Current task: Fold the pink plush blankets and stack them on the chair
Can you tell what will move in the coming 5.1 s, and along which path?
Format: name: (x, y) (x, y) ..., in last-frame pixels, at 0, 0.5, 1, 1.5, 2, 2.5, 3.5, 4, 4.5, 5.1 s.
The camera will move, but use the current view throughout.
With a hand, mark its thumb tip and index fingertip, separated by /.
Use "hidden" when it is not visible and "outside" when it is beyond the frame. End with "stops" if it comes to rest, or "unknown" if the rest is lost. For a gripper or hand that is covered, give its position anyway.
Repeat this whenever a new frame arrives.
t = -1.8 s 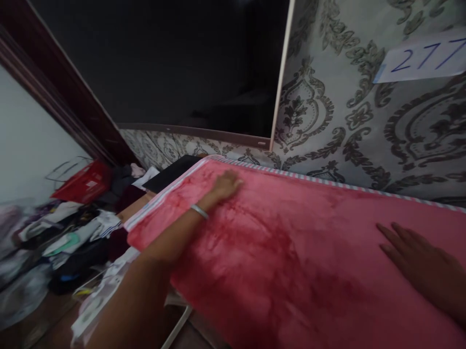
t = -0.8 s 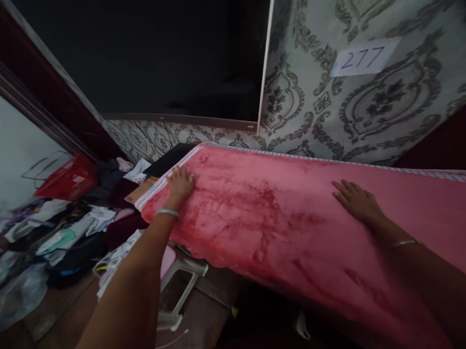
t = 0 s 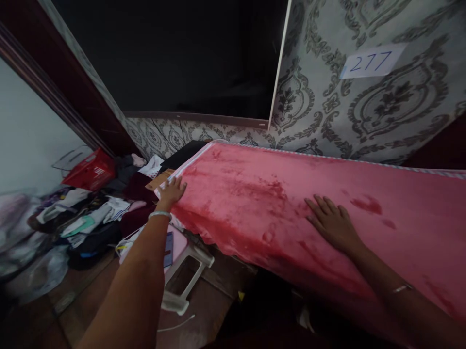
pink plush blanket: (324, 215) (324, 215) (324, 215) (324, 215) (324, 215) (325, 222) (332, 223) (338, 226) (344, 231) (338, 231)
left hand: (191, 177)/(188, 182) (263, 211)/(264, 196) (271, 222)/(269, 205) (227, 200)/(221, 194) (274, 204)/(277, 204) (224, 193)/(227, 194) (195, 180)/(197, 182) (193, 173)/(195, 173) (195, 160)/(194, 159) (200, 181)/(204, 172)
right hand: (308, 214)/(305, 200) (313, 213)/(311, 198) (364, 253)/(359, 232) (360, 251)/(358, 231) (365, 232)/(351, 223) (338, 229)/(332, 228) (337, 226)/(332, 228) (348, 224)/(344, 227) (351, 220)/(344, 219) (356, 220)/(348, 222)

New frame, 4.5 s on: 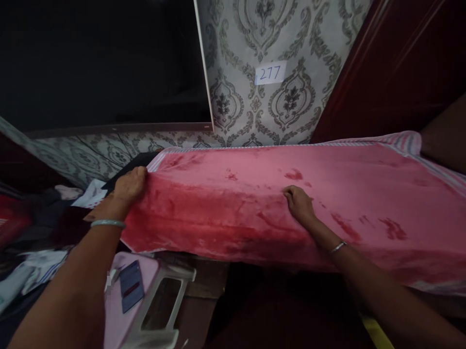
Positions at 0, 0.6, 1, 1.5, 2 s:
pink plush blanket: (288, 204) (283, 205) (280, 211) (282, 211) (284, 218)
left hand: (144, 176)/(143, 175) (154, 196)/(157, 186) (155, 190)/(145, 190) (154, 185)/(149, 180) (151, 194)/(148, 194)
right hand: (286, 193)/(282, 193) (288, 191)/(285, 195) (292, 178)/(291, 181) (295, 184)/(302, 186) (302, 170)/(311, 173)

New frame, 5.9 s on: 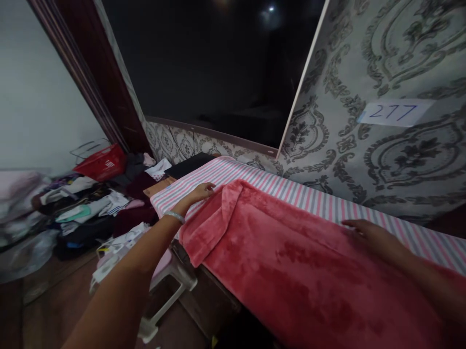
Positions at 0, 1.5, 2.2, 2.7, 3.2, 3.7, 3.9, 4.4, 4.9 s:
pink plush blanket: (320, 276) (256, 255) (248, 246) (248, 249) (248, 223) (257, 226) (270, 233) (296, 254) (344, 293)
left hand: (213, 192)/(215, 188) (187, 241)/(194, 241) (177, 237)/(185, 249) (177, 232)/(183, 236) (175, 195)/(176, 201) (181, 202)/(181, 200) stops

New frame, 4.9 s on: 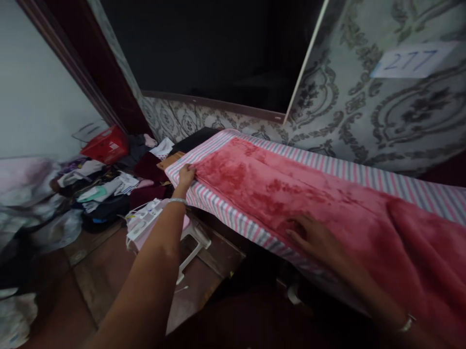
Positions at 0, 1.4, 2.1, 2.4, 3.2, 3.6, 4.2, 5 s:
pink plush blanket: (339, 223) (389, 243) (365, 233) (363, 229) (323, 217) (297, 204) (285, 196) (270, 184)
left hand: (194, 170)/(195, 167) (271, 221)/(276, 204) (263, 208)/(261, 192) (253, 208)/(246, 193) (196, 172)/(188, 168) (201, 161)/(197, 169) (213, 157)/(210, 159) (200, 149)/(195, 153)
right hand: (288, 230)/(284, 222) (334, 249)/(322, 241) (329, 253)/(318, 245) (330, 254)/(319, 246) (316, 182)/(311, 177) (293, 162)/(293, 162) (302, 165)/(307, 169) (279, 155)/(281, 158)

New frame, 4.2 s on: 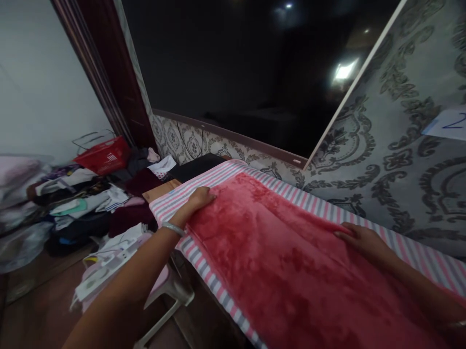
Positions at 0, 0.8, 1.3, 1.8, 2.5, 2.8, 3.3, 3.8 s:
pink plush blanket: (309, 276) (284, 244) (271, 241) (254, 230) (250, 228) (257, 236) (320, 259) (319, 267)
left hand: (214, 195)/(210, 196) (200, 181)/(193, 185) (211, 193)/(206, 181) (213, 194)/(207, 182) (213, 195)/(207, 183) (214, 195)/(208, 183) (213, 191)/(208, 180) (256, 200)/(255, 188)
right hand: (332, 229)/(337, 233) (295, 203)/(297, 205) (256, 179)/(256, 171) (236, 164)/(238, 169) (231, 168)/(233, 161) (220, 180)/(223, 173) (245, 238)/(238, 222) unknown

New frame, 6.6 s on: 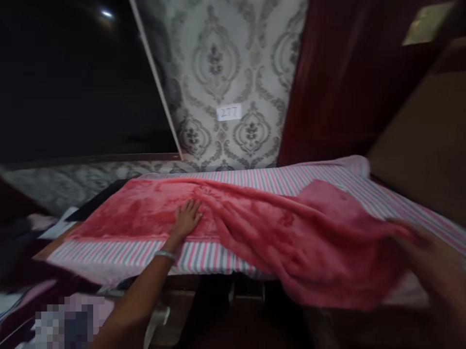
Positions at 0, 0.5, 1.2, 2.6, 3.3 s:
pink plush blanket: (251, 223) (208, 215) (200, 214) (201, 210) (202, 219)
left hand: (199, 214)/(199, 204) (280, 207)/(276, 189) (250, 221)/(252, 214) (255, 203)/(253, 206) (242, 189)/(237, 181)
right hand: (386, 225)/(383, 223) (279, 186)/(266, 169) (309, 251)/(302, 245) (297, 187)/(293, 186) (378, 215)/(370, 212)

